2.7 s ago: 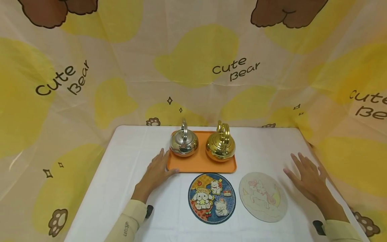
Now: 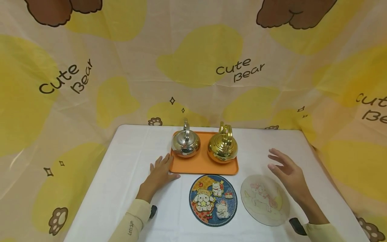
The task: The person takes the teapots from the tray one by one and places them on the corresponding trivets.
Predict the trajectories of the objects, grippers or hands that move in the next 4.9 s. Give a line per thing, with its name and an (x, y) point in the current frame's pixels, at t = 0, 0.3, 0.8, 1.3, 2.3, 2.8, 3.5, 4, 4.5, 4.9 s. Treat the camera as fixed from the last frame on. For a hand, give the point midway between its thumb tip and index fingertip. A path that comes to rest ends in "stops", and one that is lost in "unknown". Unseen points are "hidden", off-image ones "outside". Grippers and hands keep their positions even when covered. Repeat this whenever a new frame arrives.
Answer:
right hand: (268, 159) (260, 159) (250, 162) (242, 162) (229, 165) (222, 163) (212, 160) (208, 158) (204, 155) (201, 153)

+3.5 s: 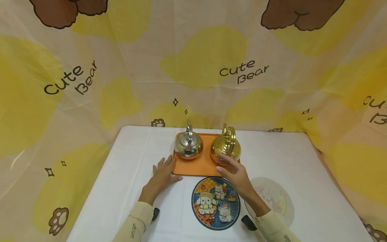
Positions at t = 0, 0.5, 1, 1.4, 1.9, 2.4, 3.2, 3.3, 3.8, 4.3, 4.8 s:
right hand: (215, 162) (211, 160) (206, 157) (204, 155) (201, 153) (197, 150) (192, 145) (191, 144) (187, 142) stops

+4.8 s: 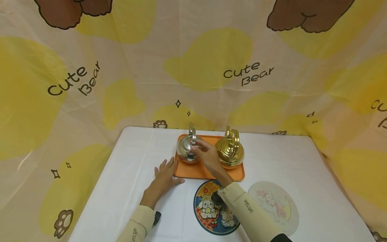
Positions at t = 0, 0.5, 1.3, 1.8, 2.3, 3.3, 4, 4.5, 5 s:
silver teapot: (190, 149) (190, 150) (190, 151) (192, 154) (194, 157) (203, 167) (211, 176) (214, 185) (218, 192)
right hand: (189, 144) (190, 144) (191, 145) (194, 149) (197, 153) (208, 166) (217, 177) (219, 186) (222, 194)

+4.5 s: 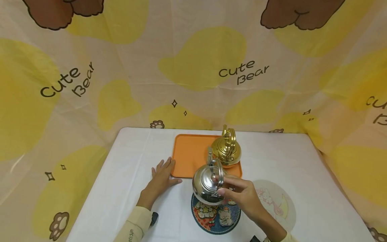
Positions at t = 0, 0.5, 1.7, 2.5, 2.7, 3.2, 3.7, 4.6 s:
silver teapot: (210, 184) (214, 192) (217, 201) stops
right hand: (215, 185) (218, 194) (220, 205) (220, 209) (220, 208) (227, 201) (236, 186) (245, 168)

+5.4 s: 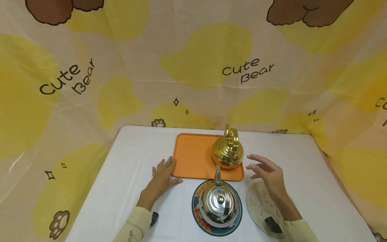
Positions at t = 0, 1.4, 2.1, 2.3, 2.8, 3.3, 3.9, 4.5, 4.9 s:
right hand: (249, 161) (242, 150) (237, 148) (235, 148) (231, 147) (230, 147) (233, 147) (236, 147) (238, 147)

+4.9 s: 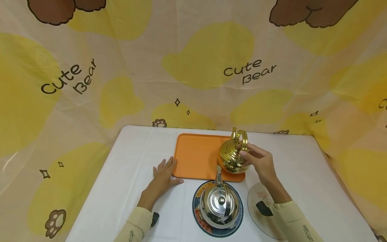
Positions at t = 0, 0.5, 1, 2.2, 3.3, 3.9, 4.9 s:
gold teapot: (235, 155) (239, 157) (243, 159) (257, 164) (265, 175) (268, 181) (275, 194)
right hand: (239, 148) (244, 150) (249, 152) (266, 159) (276, 171) (280, 178) (288, 193)

